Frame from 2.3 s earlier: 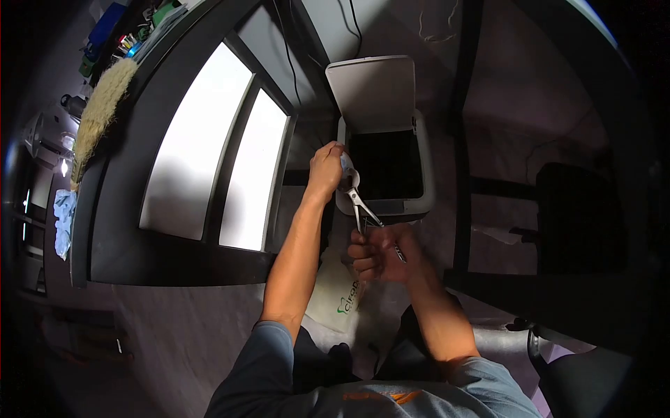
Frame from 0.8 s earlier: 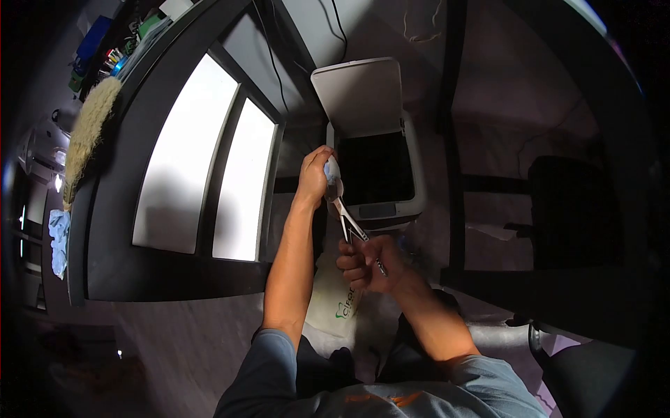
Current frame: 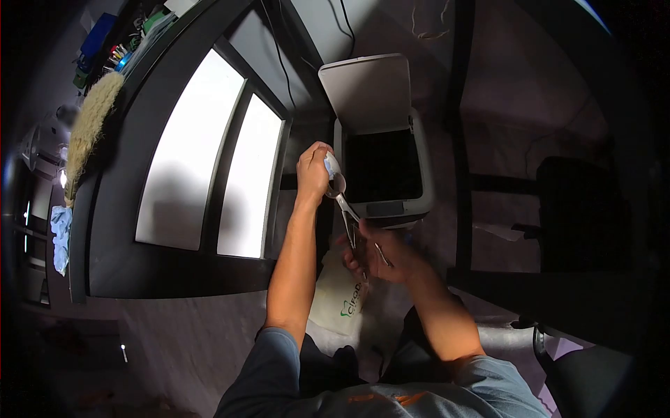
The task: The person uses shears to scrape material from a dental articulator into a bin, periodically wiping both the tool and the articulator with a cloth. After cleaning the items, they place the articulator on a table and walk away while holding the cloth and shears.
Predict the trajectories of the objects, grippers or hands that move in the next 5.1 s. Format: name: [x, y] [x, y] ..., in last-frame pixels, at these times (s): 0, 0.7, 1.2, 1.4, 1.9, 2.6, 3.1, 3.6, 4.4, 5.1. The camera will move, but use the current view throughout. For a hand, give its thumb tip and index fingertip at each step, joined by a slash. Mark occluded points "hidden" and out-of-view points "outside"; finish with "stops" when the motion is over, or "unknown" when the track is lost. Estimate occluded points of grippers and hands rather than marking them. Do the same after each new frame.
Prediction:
metal plaster shears: [343, 204] [344, 207] [359, 200] [404, 168] [416, 145] [442, 153] [454, 161] [455, 168] [419, 176] [385, 185]
white plaster dental cast: [333, 172] [337, 172] [334, 171] [354, 179] [381, 176] [377, 177] [369, 169] [385, 185] hidden hidden
small light blue dental mold piece: [329, 165] [334, 165] [328, 167] [349, 176] [369, 174] [397, 172] [413, 173] [419, 175] [371, 206] [335, 247]
left hand: [322, 149]/[331, 156] [331, 149]/[339, 157] [323, 151]/[334, 158] [345, 157]/[353, 165] [361, 143]/[382, 164] [359, 162]/[380, 157] [366, 173]/[367, 152] [377, 177]/[380, 168] [357, 212]/[366, 196] [338, 251]/[347, 239]
right hand: [363, 218]/[347, 243] [359, 219]/[349, 250] [360, 238]/[362, 240] [371, 202]/[378, 197] [384, 177]/[394, 176] [408, 174]/[409, 166] [420, 179]/[423, 168] [425, 180]/[427, 170] [379, 210]/[383, 198] [370, 229]/[370, 205]

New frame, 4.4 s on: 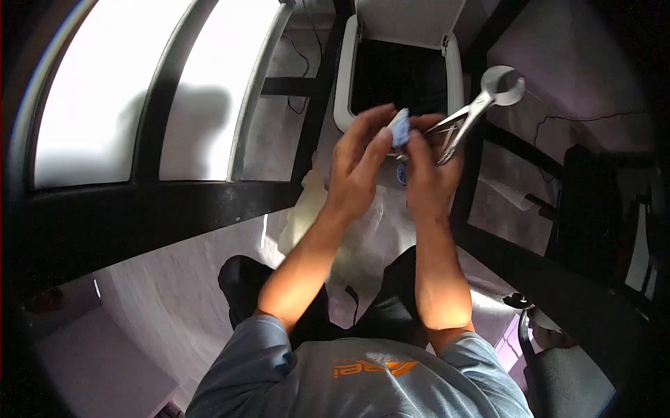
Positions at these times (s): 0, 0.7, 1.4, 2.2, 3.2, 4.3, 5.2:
metal plaster shears: [474, 110] [424, 105] hidden [563, 143] [452, 195] [412, 199] [396, 185]
small light blue dental mold piece: [399, 127] [335, 174] hidden hidden hidden hidden hidden
crumpled blue cloth: hidden hidden hidden hidden hidden [356, 237] [363, 206]
left hand: [381, 132]/[392, 113] [340, 181]/[352, 165] [251, 265]/[263, 271] unknown
right hand: [410, 136]/[416, 122] [392, 159]/[395, 126] unknown

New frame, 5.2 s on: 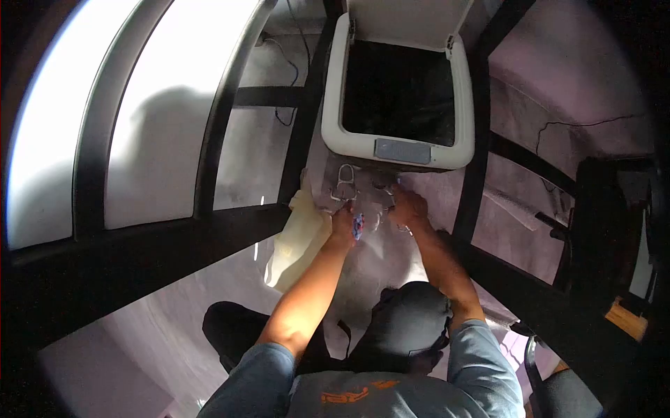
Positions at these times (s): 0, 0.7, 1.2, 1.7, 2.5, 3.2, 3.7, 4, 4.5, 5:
metal plaster shears: [394, 203] [397, 199] [407, 223] [425, 221] [415, 224] outside hidden hidden hidden hidden
crumpled blue cloth: [358, 226] [353, 219] [350, 246] [318, 305] [313, 302] hidden hidden hidden hidden hidden
metal dental articulator: [344, 183] [349, 194] [344, 220] [329, 288] [310, 277] hidden hidden hidden hidden hidden
small light blue dental mold piece: [398, 182] hidden hidden [400, 211] [407, 221] outside hidden hidden hidden hidden
left hand: [350, 200]/[353, 205] [345, 194]/[353, 202] [344, 217]/[351, 224] [329, 277]/[330, 295] [316, 274]/[324, 291] unknown
right hand: [395, 211]/[395, 184] [399, 209]/[394, 188] [398, 211]/[400, 216] [430, 231]/[398, 212] [426, 233]/[402, 219] outside unknown

